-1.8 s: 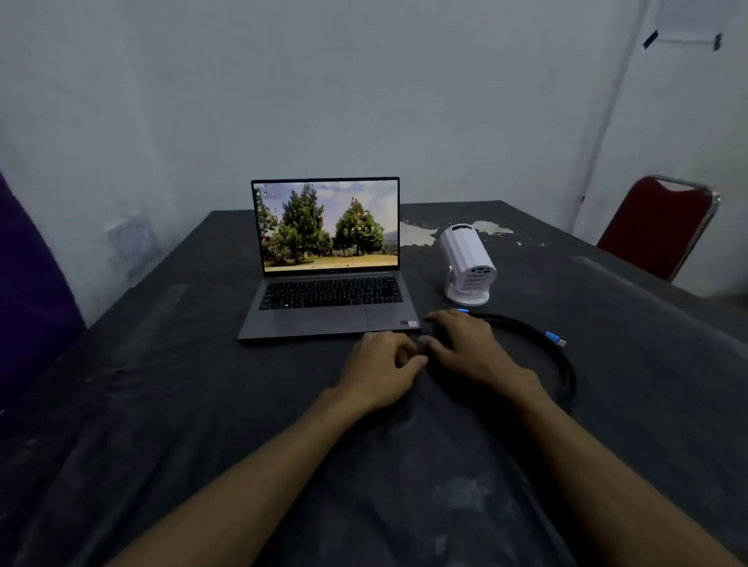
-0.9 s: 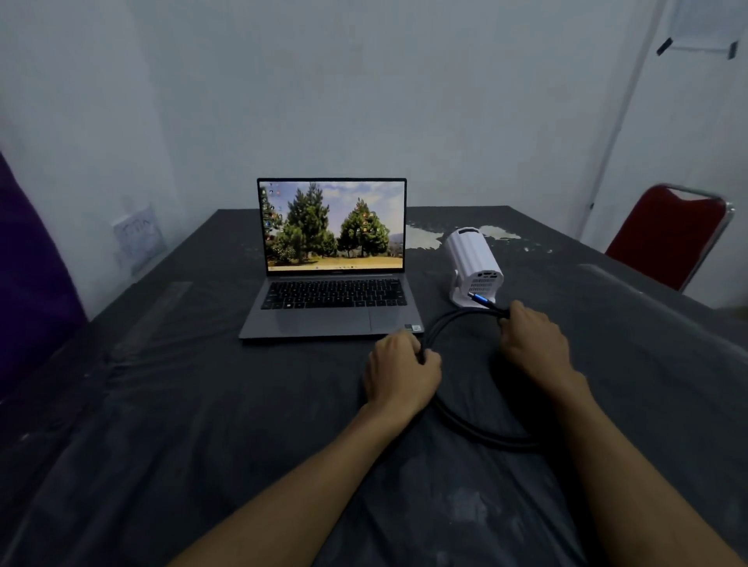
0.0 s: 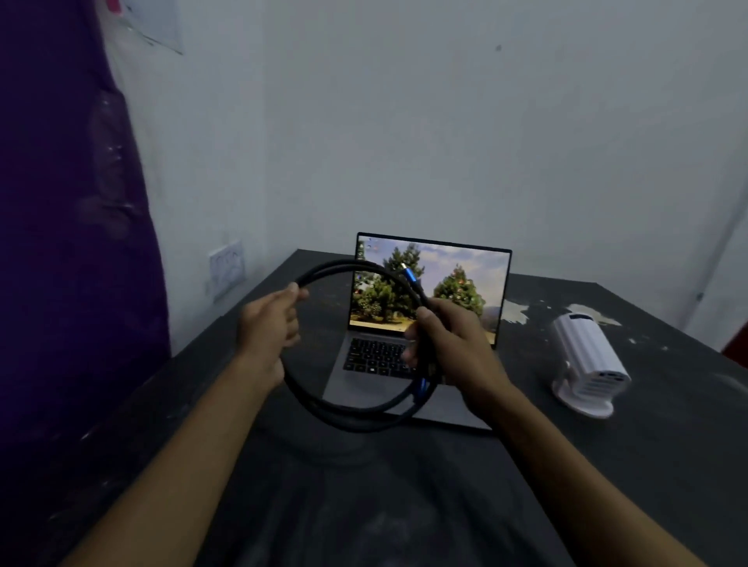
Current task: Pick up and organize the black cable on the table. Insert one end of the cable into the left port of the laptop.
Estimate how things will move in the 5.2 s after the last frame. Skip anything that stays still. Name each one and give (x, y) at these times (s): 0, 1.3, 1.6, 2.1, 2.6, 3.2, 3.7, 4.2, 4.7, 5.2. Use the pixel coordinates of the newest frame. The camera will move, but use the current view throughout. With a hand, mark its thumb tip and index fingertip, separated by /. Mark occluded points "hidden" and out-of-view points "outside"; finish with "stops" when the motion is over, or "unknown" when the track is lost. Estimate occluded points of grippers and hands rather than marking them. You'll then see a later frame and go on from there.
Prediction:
black cable with blue connectors: (356, 419) (284, 339) (280, 346) (259, 336) (264, 323) (239, 278) (280, 300) (283, 296) stops
left hand: (297, 287)/(309, 298) (273, 318)/(255, 334) (308, 293)/(296, 279) (275, 271)/(278, 272) (257, 277)/(266, 263) (301, 314)/(304, 298) (344, 351)/(349, 338) (337, 347)/(341, 340) (321, 347)/(328, 342) (324, 343)/(331, 338)
right hand: (425, 310)/(412, 310) (317, 313)/(320, 323) (303, 325)/(304, 328) (286, 392)/(279, 363) (298, 334)/(300, 338) (328, 335)/(328, 325) (478, 378)/(480, 372) (465, 380)/(479, 371) (472, 378)/(485, 373) (475, 375)/(488, 376)

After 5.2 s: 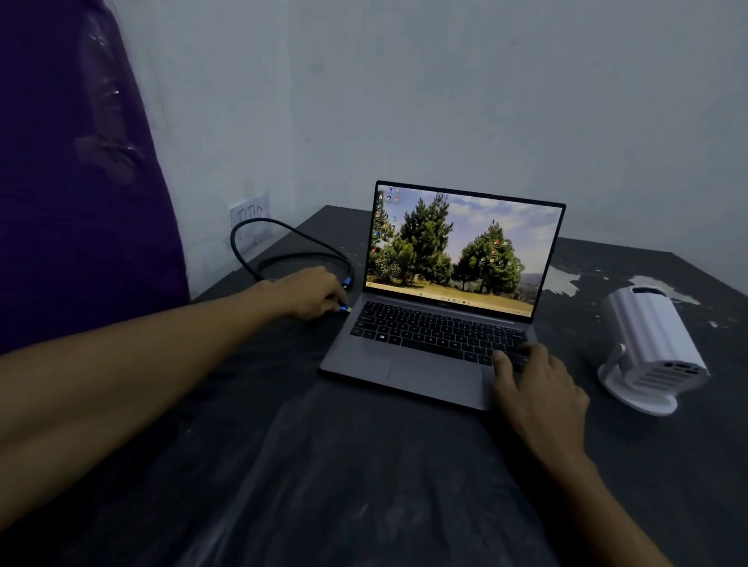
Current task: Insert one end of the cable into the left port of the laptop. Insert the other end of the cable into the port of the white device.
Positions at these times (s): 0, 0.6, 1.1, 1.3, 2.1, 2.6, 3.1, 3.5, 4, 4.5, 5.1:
black cable with blue connectors: (286, 248) (289, 249) (291, 249) (275, 249) (285, 252) (313, 248) (271, 218) (273, 195) (306, 156) (481, 239) (572, 315)
left hand: (335, 305)/(343, 300) (340, 307)/(346, 302) (342, 308)/(344, 310) (348, 285)/(341, 285) (331, 287)/(329, 277) (272, 223)/(289, 232) (225, 238)/(237, 229) (212, 211)/(225, 208) (231, 207)/(246, 216) (269, 205)/(275, 225) (350, 196)/(366, 216)
right hand: (502, 354)/(520, 355) (500, 351)/(517, 351) (493, 348)/(517, 351) (496, 355)/(518, 354) (494, 356)/(512, 360) (495, 356)/(511, 361) (458, 354)/(467, 343) (265, 197)/(269, 225) (406, 165)/(394, 172) (573, 197)/(570, 203) (578, 290)/(566, 294)

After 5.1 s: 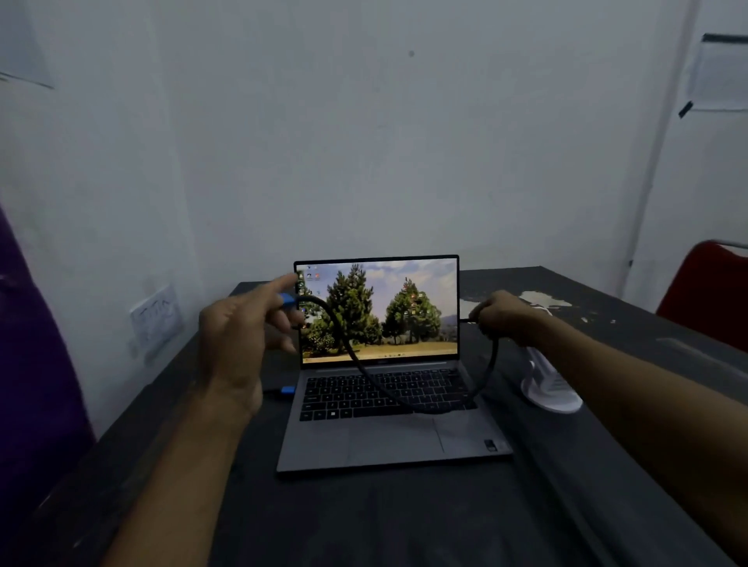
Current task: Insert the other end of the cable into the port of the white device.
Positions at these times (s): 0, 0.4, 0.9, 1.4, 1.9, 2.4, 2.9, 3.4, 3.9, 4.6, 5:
black cable with blue connectors: (491, 357) (472, 393) (544, 374) (602, 321) (551, 353) (562, 364) (570, 358) (653, 376) (649, 375) stops
left hand: (280, 297)/(299, 311) (300, 272)/(306, 266) (323, 301)/(323, 279) (551, 466)/(531, 459) (525, 474)/(524, 456) (517, 463)/(518, 436) (553, 404)/(562, 391) (552, 366)/(579, 333) (561, 400)/(582, 346) (551, 401)/(582, 344) (576, 392)/(582, 345)
right hand: (487, 323)/(479, 327) (465, 369)/(466, 369) (531, 331)/(530, 326) (620, 339)/(601, 327) (577, 415)/(576, 390) (526, 474)/(522, 454) (586, 405)/(576, 429) (600, 400)/(583, 410) (587, 387)/(587, 399) (589, 386)/(575, 390) (590, 384)/(584, 391)

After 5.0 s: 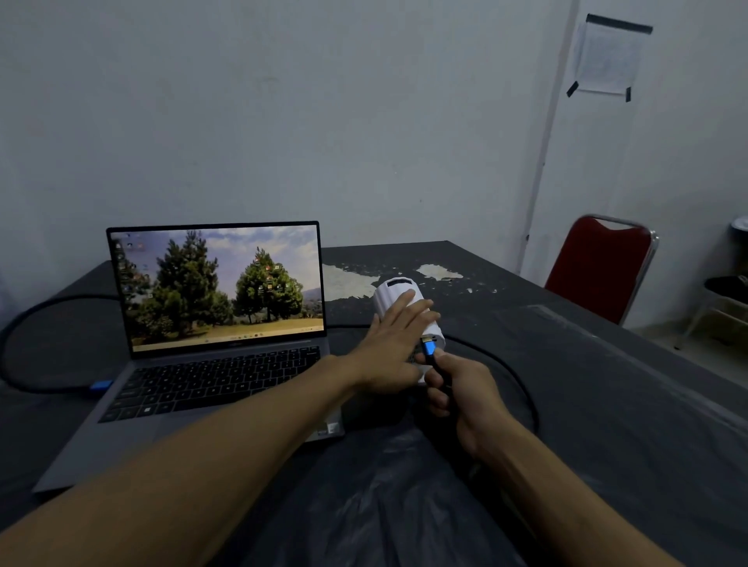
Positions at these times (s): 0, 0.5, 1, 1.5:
left hand: (423, 363)/(436, 313) (422, 313)/(439, 314) stops

